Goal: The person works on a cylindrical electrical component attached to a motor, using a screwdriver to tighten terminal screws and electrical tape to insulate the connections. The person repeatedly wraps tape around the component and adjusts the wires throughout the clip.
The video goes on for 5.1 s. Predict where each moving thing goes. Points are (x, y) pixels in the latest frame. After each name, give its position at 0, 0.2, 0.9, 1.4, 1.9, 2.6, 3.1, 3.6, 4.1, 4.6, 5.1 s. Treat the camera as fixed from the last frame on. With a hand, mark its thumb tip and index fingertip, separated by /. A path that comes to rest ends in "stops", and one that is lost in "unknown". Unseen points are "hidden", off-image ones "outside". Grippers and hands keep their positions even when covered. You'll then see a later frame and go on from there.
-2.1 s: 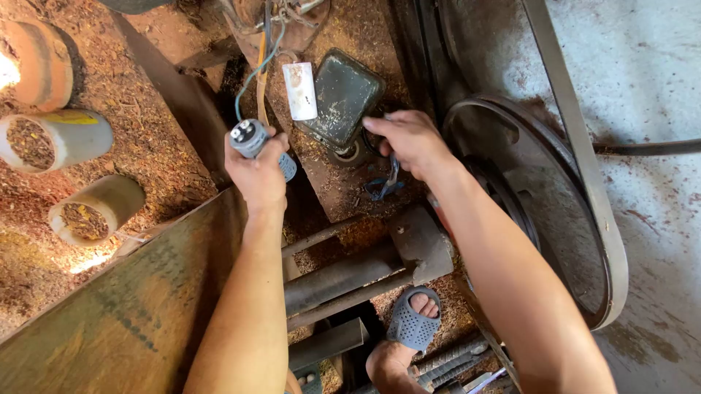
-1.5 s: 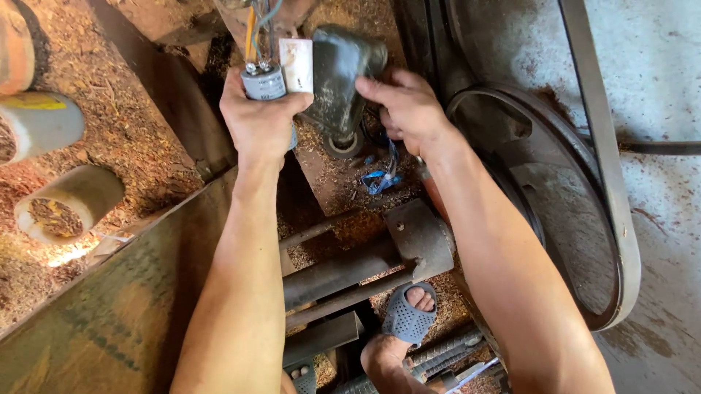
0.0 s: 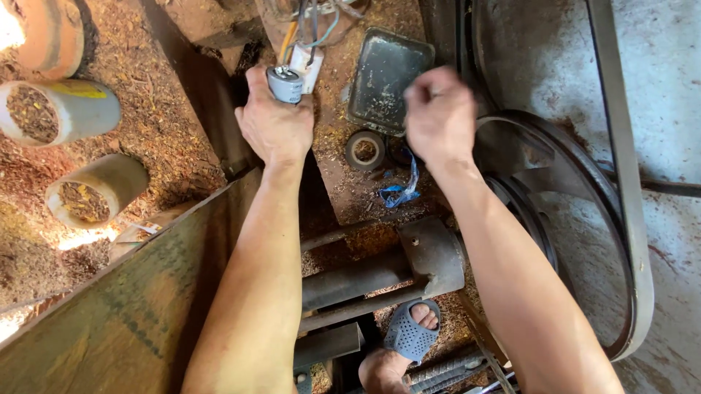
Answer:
gray cylindrical capacitor: (285, 88) (282, 88) (274, 95) (272, 99) (278, 99) (277, 100) (271, 102) (270, 96) (273, 104) (271, 102) (309, 99)
screwdriver with red-orange handle: (429, 96) (366, 108) (353, 97) (346, 89) (348, 84) (357, 103) (362, 116) (353, 77) (368, 92) (380, 124) (372, 121)
left hand: (302, 95)/(269, 73) (304, 95)/(270, 74) (300, 90)/(261, 76) (294, 99)/(268, 84) (298, 101)/(276, 85) (301, 101)/(278, 86) (296, 95)/(271, 84) (293, 96)/(268, 76) (299, 96)/(274, 88) (297, 90)/(272, 83) (315, 112)/(297, 74)
right hand: (412, 91)/(413, 90) (361, 116)/(355, 117) (327, 76)/(331, 83) (329, 85)/(334, 89) (330, 83)/(335, 66) (347, 95)/(350, 97) (330, 79)/(332, 84) (332, 77)/(335, 71) (357, 77)/(356, 80) (334, 96)/(336, 93) (350, 86)/(349, 89)

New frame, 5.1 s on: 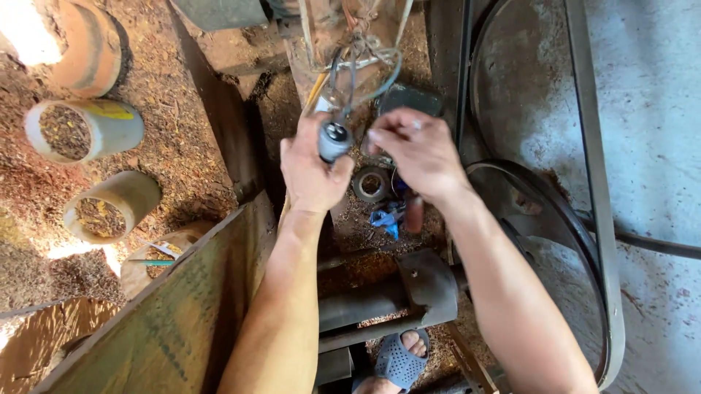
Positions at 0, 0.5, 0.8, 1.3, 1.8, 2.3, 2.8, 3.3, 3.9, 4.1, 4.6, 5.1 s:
gray cylindrical capacitor: (334, 142) (344, 134) (354, 146) (350, 139) (356, 160) (358, 156) (355, 153) (352, 152) (349, 153) (351, 150) (379, 153) (364, 156)
screwdriver with red-orange handle: (414, 186) (410, 171) (406, 182) (419, 153) hidden hidden hidden (406, 147) (402, 145) (419, 157) (433, 162) (426, 171)
teal wire: (383, 88) (383, 88) (383, 88) (383, 88) (383, 88) (383, 88) (408, 74) (398, 71) (382, 67) (387, 71) (409, 74) (398, 63)
black wire: (353, 83) (353, 83) (353, 83) (362, 68) (363, 71) (363, 70) (365, 82) (362, 77) (356, 79) (365, 77) (378, 67) (373, 76)
left hand: (338, 154)/(325, 120) (366, 140)/(339, 101) (377, 155)/(355, 125) (374, 144)/(349, 99) (347, 134)/(353, 126) (349, 137)/(353, 119) (346, 135)/(352, 120) (342, 136)/(352, 118) (340, 133)/(351, 122) (333, 120)/(349, 131) (387, 113)/(381, 101) (351, 100)/(352, 108)
right hand: (375, 136)/(373, 138) (369, 115)/(368, 111) (367, 124)/(365, 120) (357, 111)/(357, 104) (352, 110)/(360, 107) (357, 110)/(361, 105) (370, 129)/(375, 121) (359, 127)/(363, 121) (352, 127)/(355, 118) (365, 121)/(367, 122) (411, 99)/(412, 93) (391, 114)/(390, 109)

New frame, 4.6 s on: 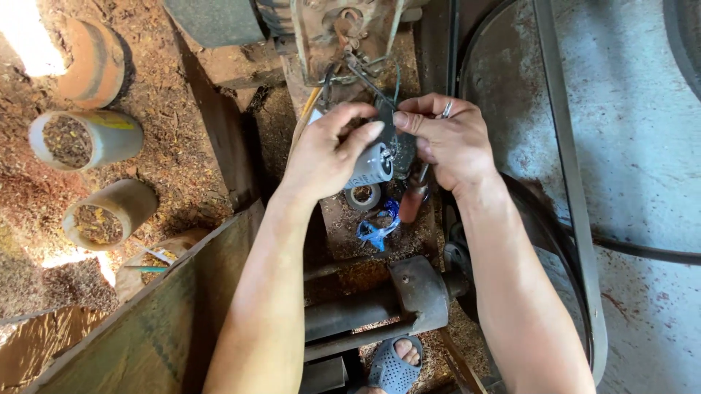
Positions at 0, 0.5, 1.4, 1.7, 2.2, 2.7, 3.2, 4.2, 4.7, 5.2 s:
screwdriver with red-orange handle: (423, 175) (416, 184) (409, 169) (409, 166) (417, 167) (419, 163) (415, 160) (500, 230) (469, 215) (464, 213)
teal wire: (396, 93) (387, 83) (379, 81) (377, 79) (377, 79) (383, 79) (384, 76) (372, 78) stops
black wire: (370, 85) (365, 94) (358, 93) (358, 94) (358, 93) (360, 94) (356, 83) (346, 85) stops
left hand: (378, 129)/(373, 117) (345, 116)/(346, 123) (334, 130)/(349, 133) (336, 126)/(346, 145) (343, 126)/(352, 140) (343, 119)/(352, 146) (367, 113)/(371, 119) (353, 113)/(365, 121) stops
right hand: (401, 116)/(402, 110) (382, 129)/(381, 125) (366, 135)/(371, 131) (366, 135)/(370, 131) (369, 136)/(371, 126) (369, 133)/(372, 117) (367, 132)/(380, 127) (462, 199)/(461, 158) (425, 198)/(406, 154) (420, 192)/(400, 155)

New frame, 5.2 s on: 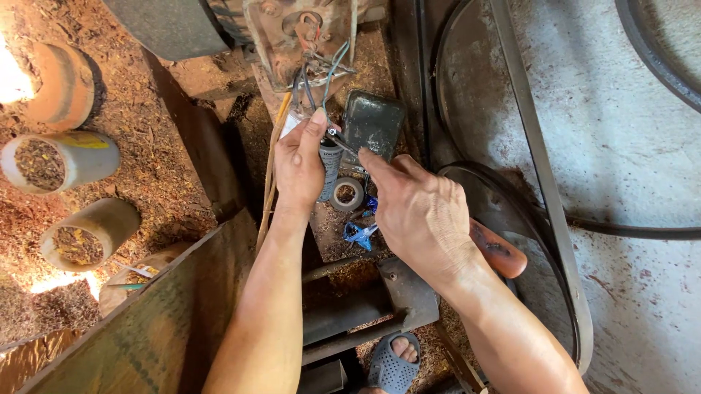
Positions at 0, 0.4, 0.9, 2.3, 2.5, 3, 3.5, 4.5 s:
gray cylindrical capacitor: (329, 167) (330, 168) (329, 168) (322, 147) (329, 153) (327, 157) (328, 153) (325, 149)
screwdriver with red-orange handle: (432, 206) (432, 206) (428, 207) (436, 199) (436, 198) (441, 190) (441, 188) (432, 180)
teal wire: (330, 77) (331, 74) (329, 76) (332, 94) stops
black wire: (308, 88) (309, 87) (306, 87) (317, 102) stops
left hand: (317, 116)/(335, 126) (320, 114)/(337, 129) (318, 117)/(335, 129) (345, 143)/(317, 123) (360, 158)/(322, 126) (341, 168)/(318, 128) (336, 164)/(318, 127) (334, 164)/(316, 122)
right hand: (387, 188)/(364, 153) (387, 188)/(364, 154) (384, 186)/(363, 155) (367, 170)/(375, 153) (374, 174)/(380, 161) (368, 173)/(381, 165) (374, 163)/(389, 164) (370, 162)/(385, 167)

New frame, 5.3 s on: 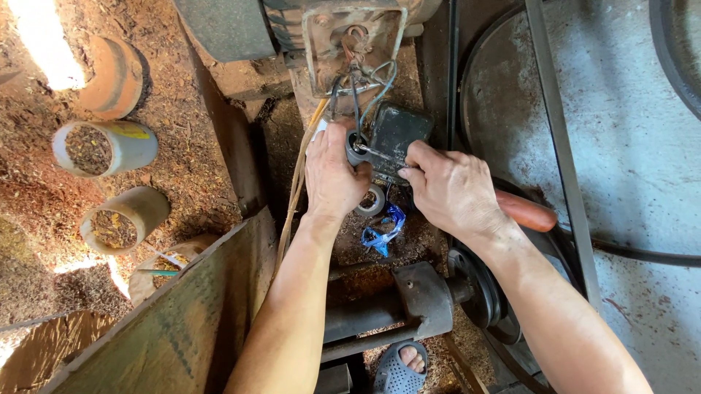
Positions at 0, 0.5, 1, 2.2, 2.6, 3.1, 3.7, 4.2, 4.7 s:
screwdriver with red-orange handle: (460, 185) (453, 193) (456, 186) (449, 191) (453, 192) (449, 191) (440, 198) (440, 207) (450, 202)
right hand: (406, 168)/(416, 164) (407, 169)/(414, 171) (406, 164)/(415, 165) (402, 175)/(414, 171) (406, 172)/(419, 167) (403, 172)/(414, 172) (402, 169)/(409, 178) (394, 171)/(408, 173) (391, 172)/(411, 178)

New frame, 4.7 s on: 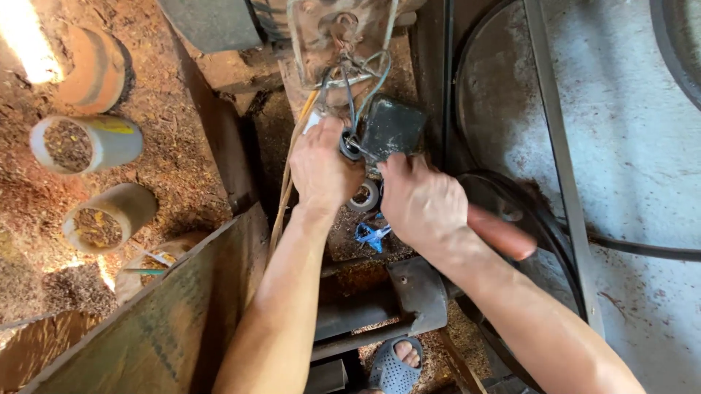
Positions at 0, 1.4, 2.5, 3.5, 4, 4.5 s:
gray cylindrical capacitor: (349, 148) (349, 147) (343, 152) (325, 133) stops
screwdriver with red-orange handle: (444, 197) (450, 195) (393, 145) (471, 201) (491, 327) (390, 270)
teal wire: (372, 92) (372, 92) (356, 89) (355, 86) hidden hidden
black wire: (349, 96) (349, 96) (339, 97) (335, 93) hidden hidden
left hand: (355, 157)/(341, 130) (355, 155)/(347, 127) (358, 167)/(351, 130) (353, 150)/(322, 106) (412, 276)/(429, 238) (401, 301)/(382, 297)
right hand: (383, 167)/(403, 173) (385, 161)/(393, 157) (345, 122)/(356, 100) (476, 158)/(453, 168) (503, 301)/(479, 284) outside/(545, 392)

